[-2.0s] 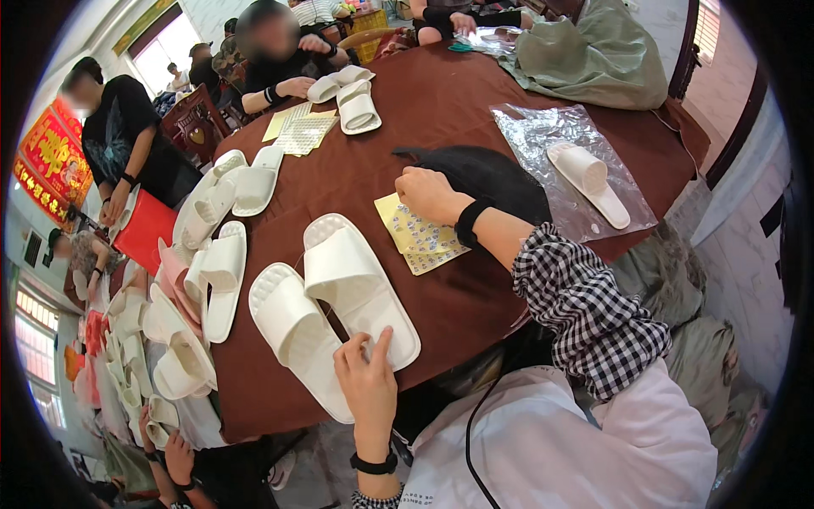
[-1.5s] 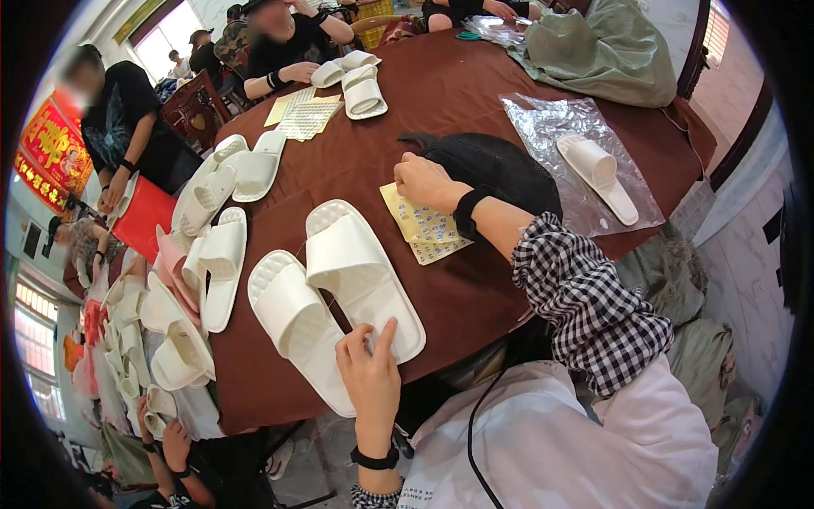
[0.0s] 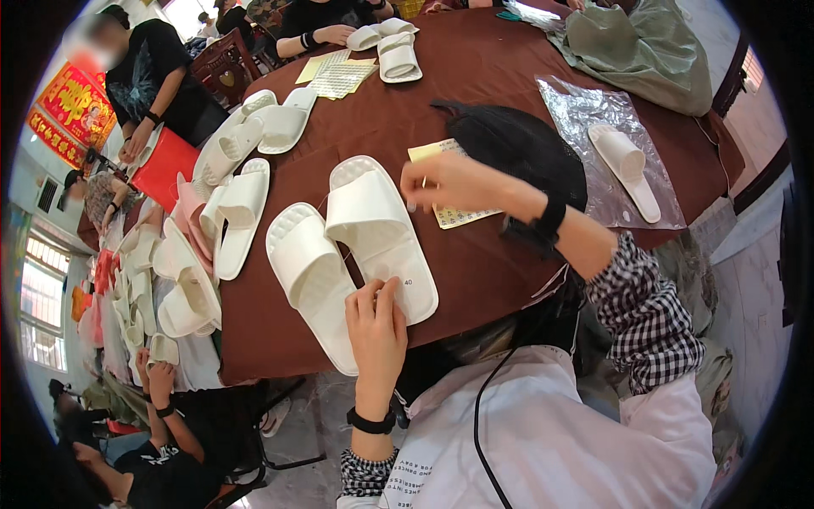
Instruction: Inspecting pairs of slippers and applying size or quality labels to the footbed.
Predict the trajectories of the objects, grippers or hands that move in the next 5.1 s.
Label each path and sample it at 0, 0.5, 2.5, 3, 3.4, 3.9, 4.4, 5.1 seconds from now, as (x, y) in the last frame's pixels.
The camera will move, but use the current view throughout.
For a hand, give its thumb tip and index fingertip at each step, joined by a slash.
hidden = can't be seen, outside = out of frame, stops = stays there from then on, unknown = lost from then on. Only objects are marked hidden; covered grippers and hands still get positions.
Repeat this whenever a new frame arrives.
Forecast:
left hand: (392, 308)/(397, 279) (399, 314)/(409, 282) (397, 309)/(410, 278) (399, 309)/(409, 277) (399, 310)/(410, 277) (400, 309)/(411, 278) (402, 310)/(406, 285) (410, 306)/(410, 281)
right hand: (413, 198)/(415, 197) (391, 254)/(395, 252) (387, 248)/(391, 243) (387, 248)/(391, 240) (391, 248)/(393, 241) (403, 258)/(401, 256) (417, 275)/(415, 267) (427, 274)/(421, 265)

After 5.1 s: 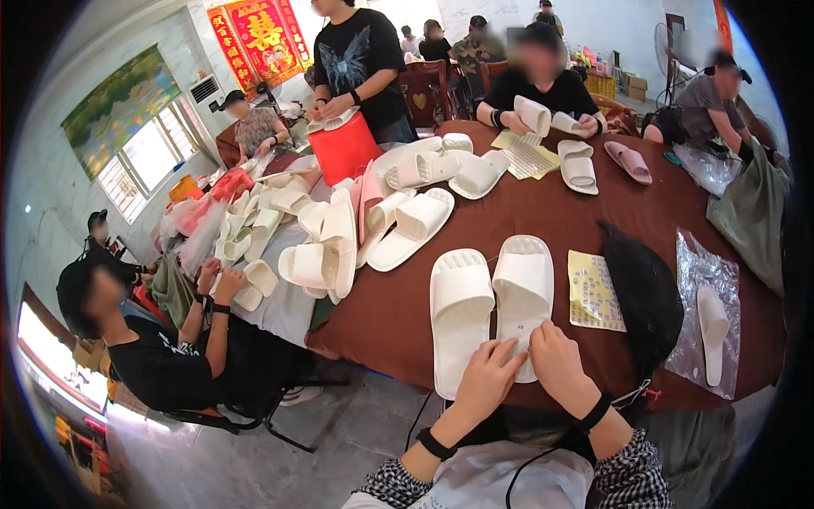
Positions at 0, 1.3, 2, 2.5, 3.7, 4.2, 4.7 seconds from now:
right hand: (536, 352)/(537, 343) (579, 299)/(583, 297) (575, 287)/(575, 287) (573, 289)/(577, 285) (575, 278)/(579, 279) (573, 287)/(573, 287) (533, 356)/(525, 335)

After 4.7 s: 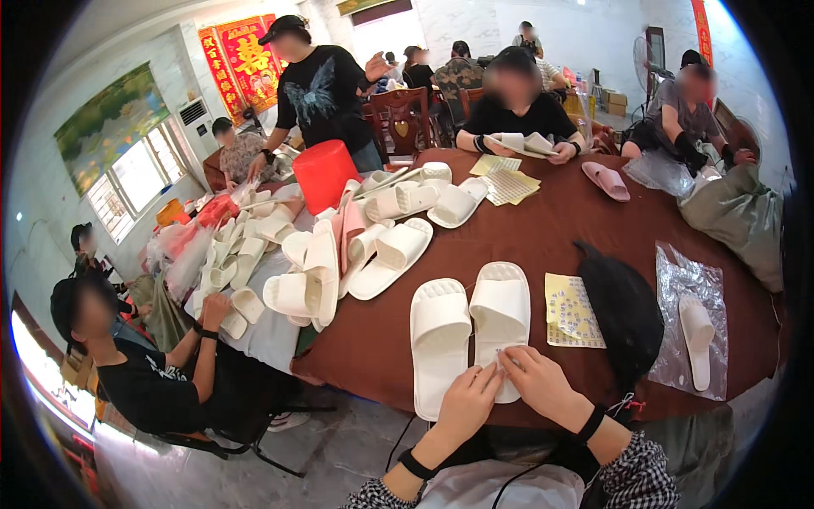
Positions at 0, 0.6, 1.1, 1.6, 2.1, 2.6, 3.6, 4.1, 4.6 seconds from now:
white slide slipper: (501, 326) (501, 326) (501, 326) (501, 326) (501, 326) (501, 326) (499, 327) (503, 313) (505, 302)
white slide slipper: (440, 344) (440, 344) (440, 344) (440, 344) (440, 344) (440, 344) (437, 325) (438, 334) (446, 329)
left hand: (490, 393)/(500, 370) (496, 401)/(500, 375) (505, 403)/(501, 372) (503, 402)/(500, 374) (485, 404)/(491, 378) (487, 406)/(491, 378) (476, 402)/(484, 376) (528, 371)/(499, 346) (522, 364)/(513, 347)
right hand: (513, 377)/(504, 357) (508, 382)/(504, 358) (519, 377)/(513, 352) (516, 375)/(509, 350) (498, 377)/(501, 349) (504, 379)/(504, 351) (498, 381)/(499, 353) (511, 369)/(510, 340) (529, 352)/(529, 328)

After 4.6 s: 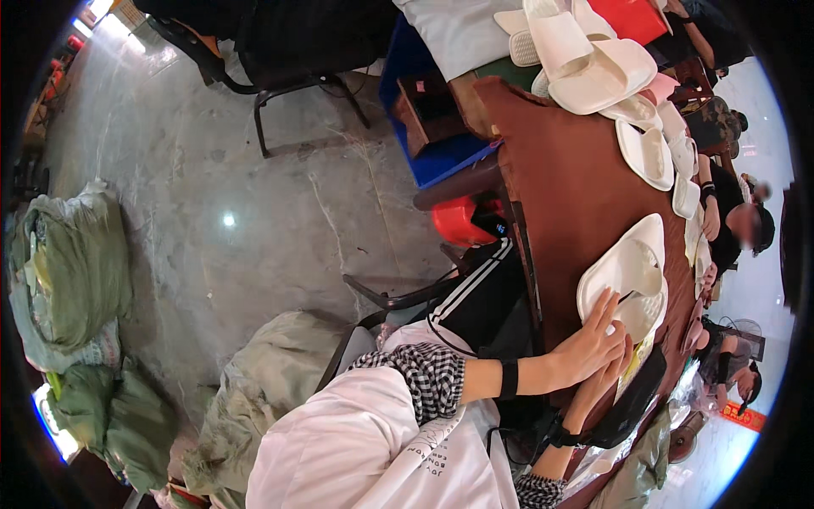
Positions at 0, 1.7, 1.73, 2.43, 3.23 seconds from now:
white slide slipper: (642, 303) (628, 301) (628, 303) (632, 313) (604, 291)
white slide slipper: (619, 263) (610, 245) (610, 245) (618, 238) (605, 216)
left hand: (606, 355)/(615, 336) (582, 338)/(599, 314) (582, 338)/(598, 315) (563, 315)/(592, 302) (593, 288)/(622, 278)
right hand: (610, 350)/(622, 332) (590, 332)/(604, 316) (591, 333)/(605, 316) (575, 331)/(600, 318) (592, 345)/(603, 336)

